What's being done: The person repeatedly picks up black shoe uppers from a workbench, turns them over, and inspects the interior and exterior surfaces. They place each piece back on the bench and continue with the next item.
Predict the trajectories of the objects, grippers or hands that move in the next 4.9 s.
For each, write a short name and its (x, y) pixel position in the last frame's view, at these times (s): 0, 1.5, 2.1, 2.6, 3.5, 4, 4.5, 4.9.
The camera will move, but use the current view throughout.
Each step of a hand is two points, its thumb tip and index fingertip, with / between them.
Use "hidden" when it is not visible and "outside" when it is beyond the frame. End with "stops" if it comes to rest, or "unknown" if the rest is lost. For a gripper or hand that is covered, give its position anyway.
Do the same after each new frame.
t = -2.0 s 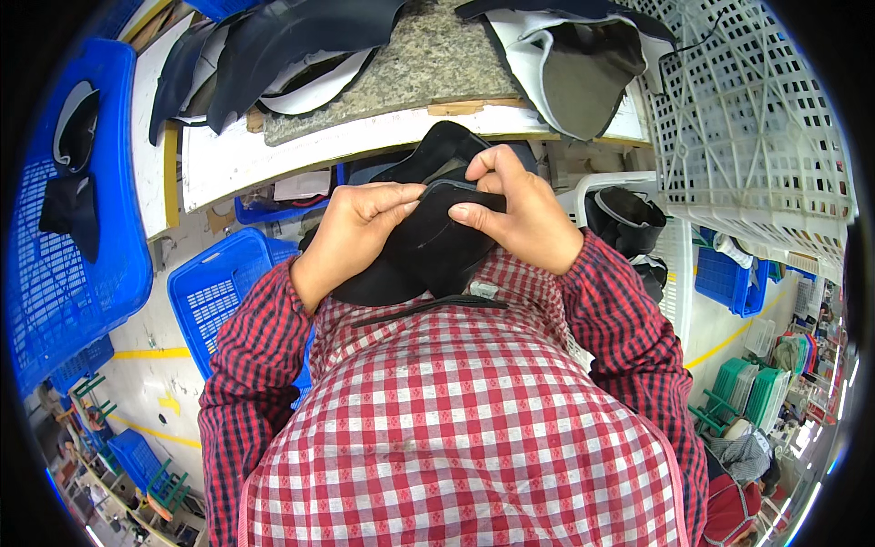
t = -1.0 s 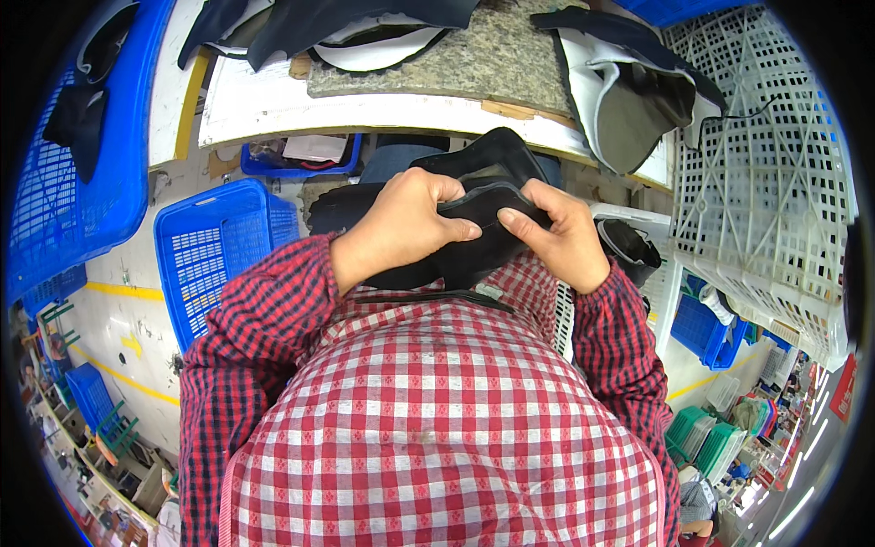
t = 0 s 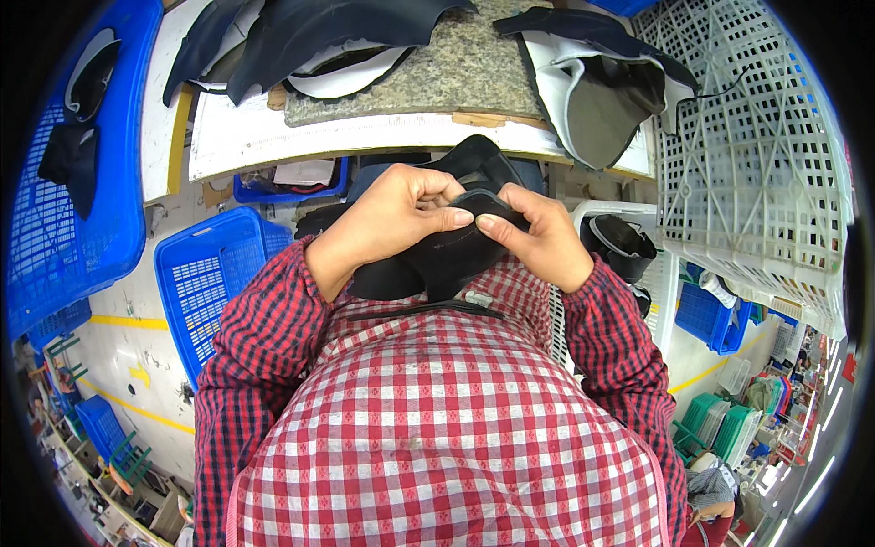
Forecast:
black shoe upper: (458, 226) (454, 234) (455, 234) (335, 166) (160, 6) stops
black shoe upper with olive and white lining: (335, 41) (335, 41) (335, 41) (335, 41) (328, 132) outside (393, 41) (411, 41)
left hand: (467, 222)/(462, 220) (442, 229)/(444, 219) (458, 254)/(454, 241) (228, 239)/(212, 224) (299, 116)/(260, 84) outside (355, 112)/(358, 50) (393, 125)/(405, 38)
right hand: (481, 226)/(491, 218) (490, 234)/(495, 215) (492, 248)/(497, 222) (500, 209)/(509, 171) (464, 201)/(458, 198) (529, 124)/(521, 118) (565, 106)/(562, 94) (477, 116)/(476, 96)

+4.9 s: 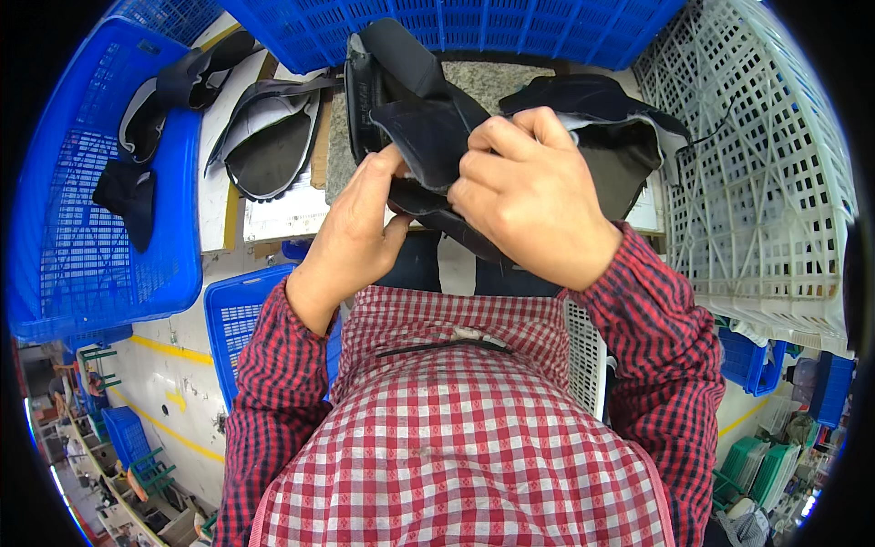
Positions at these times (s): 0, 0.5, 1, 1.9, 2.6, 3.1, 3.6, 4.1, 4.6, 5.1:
black shoe upper with olive and white lining: (424, 137) (453, 149) (433, 126) (425, 181) (422, 145) (445, 110) (449, 133) (442, 186) (466, 273) (469, 277)
left hand: (413, 214)/(413, 144) (385, 207)/(370, 166) (391, 214)/(406, 193) (404, 266)/(412, 234) (369, 237)/(387, 209) (417, 175)/(474, 139) (422, 178)/(452, 174) (304, 196)/(315, 201) (424, 325)/(443, 305) (426, 319)/(440, 291)
right hand: (478, 205)/(474, 190) (594, 176)/(579, 171) (551, 189)/(532, 178) (499, 251)/(488, 239) (494, 282)/(505, 264) (470, 129)/(466, 135) (483, 156)/(477, 155) (499, 239)/(510, 229) (486, 330)/(493, 329) (487, 330)/(491, 330)

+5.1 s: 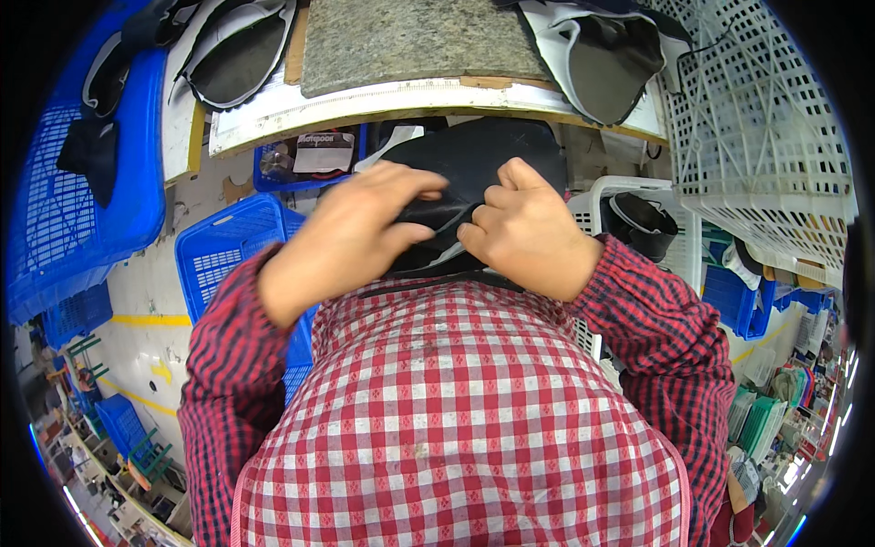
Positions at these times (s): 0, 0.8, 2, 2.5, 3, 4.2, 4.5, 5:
black shoe upper with olive and white lining: (458, 185) (458, 204) (435, 198) (438, 220) stops
left hand: (410, 228)/(426, 190) (442, 230)/(463, 206) (430, 163)/(427, 167) (389, 129)/(423, 176) (397, 174)/(411, 175) (415, 174)/(421, 171) (409, 173)/(412, 175) (403, 220)/(381, 169)
right hand: (486, 239)/(491, 240) (479, 215)/(493, 220) (420, 197)/(432, 158) (478, 231)/(495, 220) (474, 229)/(487, 217) (454, 222)/(451, 214) (447, 222)/(440, 213) (443, 181)/(417, 178)

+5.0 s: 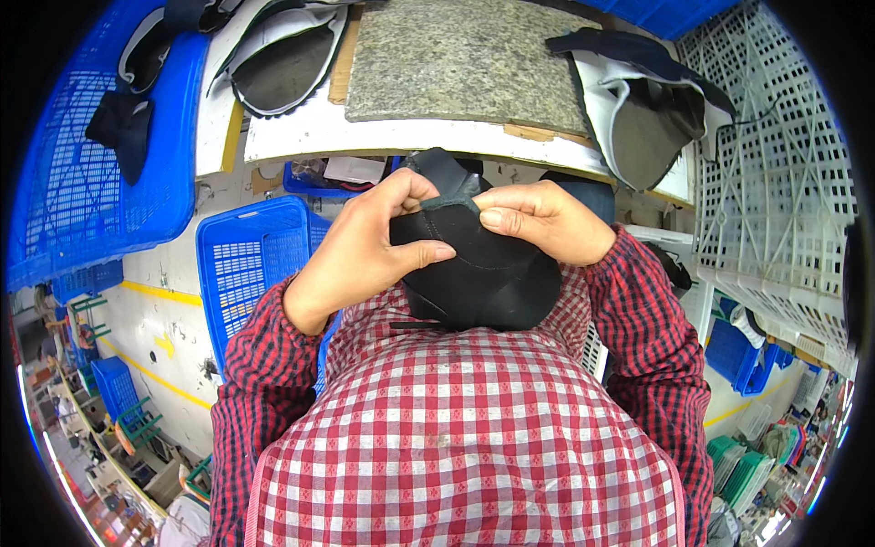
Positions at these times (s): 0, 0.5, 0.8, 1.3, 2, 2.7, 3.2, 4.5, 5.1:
black shoe upper with olive and white lining: (476, 253) (467, 255) (467, 251) (461, 254) (470, 259) (481, 262) (462, 254) (460, 227) (440, 221)
left hand: (448, 252)/(435, 204) (444, 247)/(425, 208) (435, 243)/(416, 225) (435, 229)/(429, 223) (454, 238)/(450, 231) (462, 244)/(453, 233) (427, 234)/(424, 227) (390, 150)/(398, 141) (327, 243)/(346, 237)
right hand: (487, 224)/(463, 214) (474, 224)/(450, 214) (471, 227)/(447, 220) (451, 255)/(455, 234) (462, 262)/(480, 245) (482, 230)/(486, 231) (466, 249)/(503, 241) (522, 195)/(525, 173) (505, 198)/(499, 179)

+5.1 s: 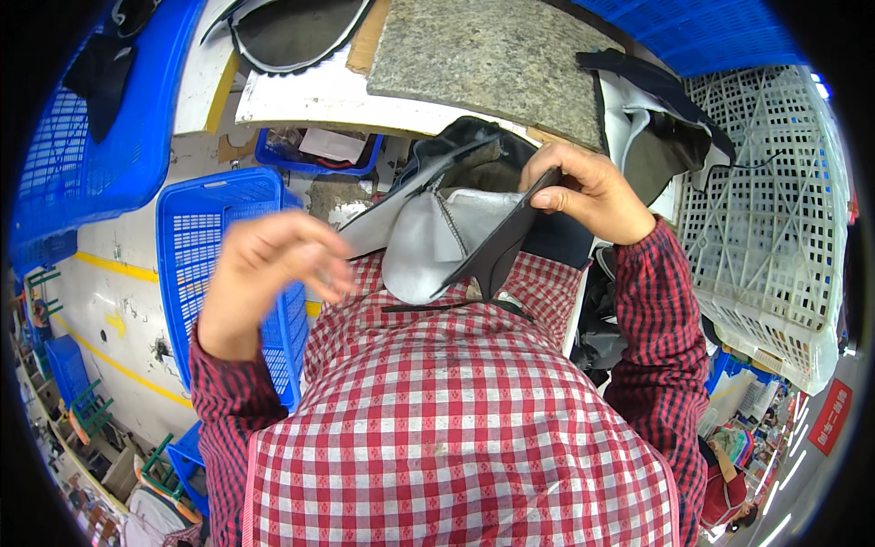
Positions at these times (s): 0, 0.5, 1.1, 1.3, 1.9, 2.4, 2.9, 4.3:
black shoe upper with olive and white lining: (458, 219) (448, 210) (460, 234) (472, 239) (479, 234) (523, 222) (528, 235) (491, 223)
left hand: (337, 232)/(359, 226) (426, 233)/(438, 213) (440, 285)/(436, 283) (434, 275)/(441, 270) (467, 293)/(494, 273) (513, 229)/(559, 176) (501, 276)/(530, 239) (452, 263)/(463, 258)
right hand: (530, 205)/(526, 184) (532, 258)/(549, 242) (531, 269)/(541, 259) (540, 291)/(542, 272) (539, 284)/(545, 268) (548, 265)/(544, 252) (530, 261)/(525, 256) (512, 236)/(502, 215)

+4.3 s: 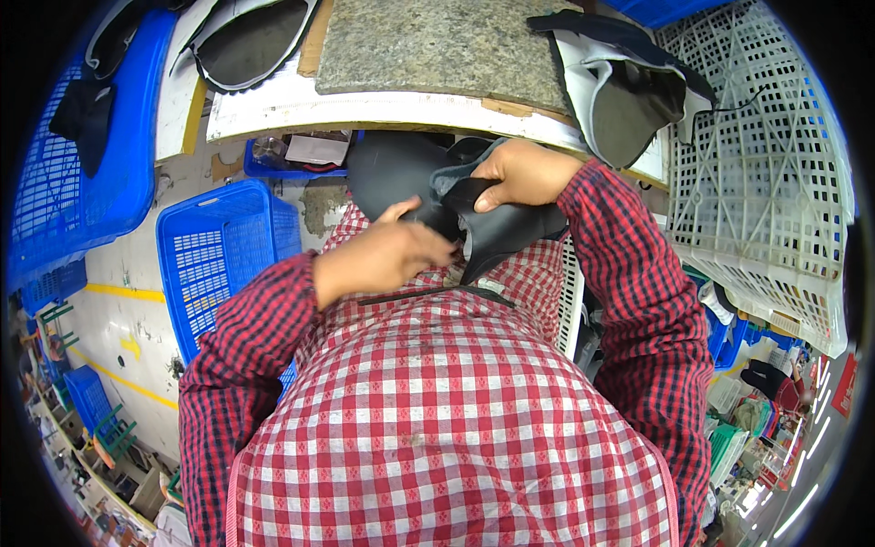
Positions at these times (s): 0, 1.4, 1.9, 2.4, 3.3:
black shoe upper with olive and white lining: (458, 202) (449, 210) (449, 212) (453, 208) (465, 223)
left hand: (422, 247)/(433, 241) (439, 180)/(450, 178) (441, 179)/(450, 175) (454, 201)/(459, 190) (447, 226)/(453, 219)
right hand: (481, 212)/(470, 193) (471, 200)/(484, 175) (472, 198)/(486, 175) (470, 202)/(486, 178) (499, 221)/(507, 190)

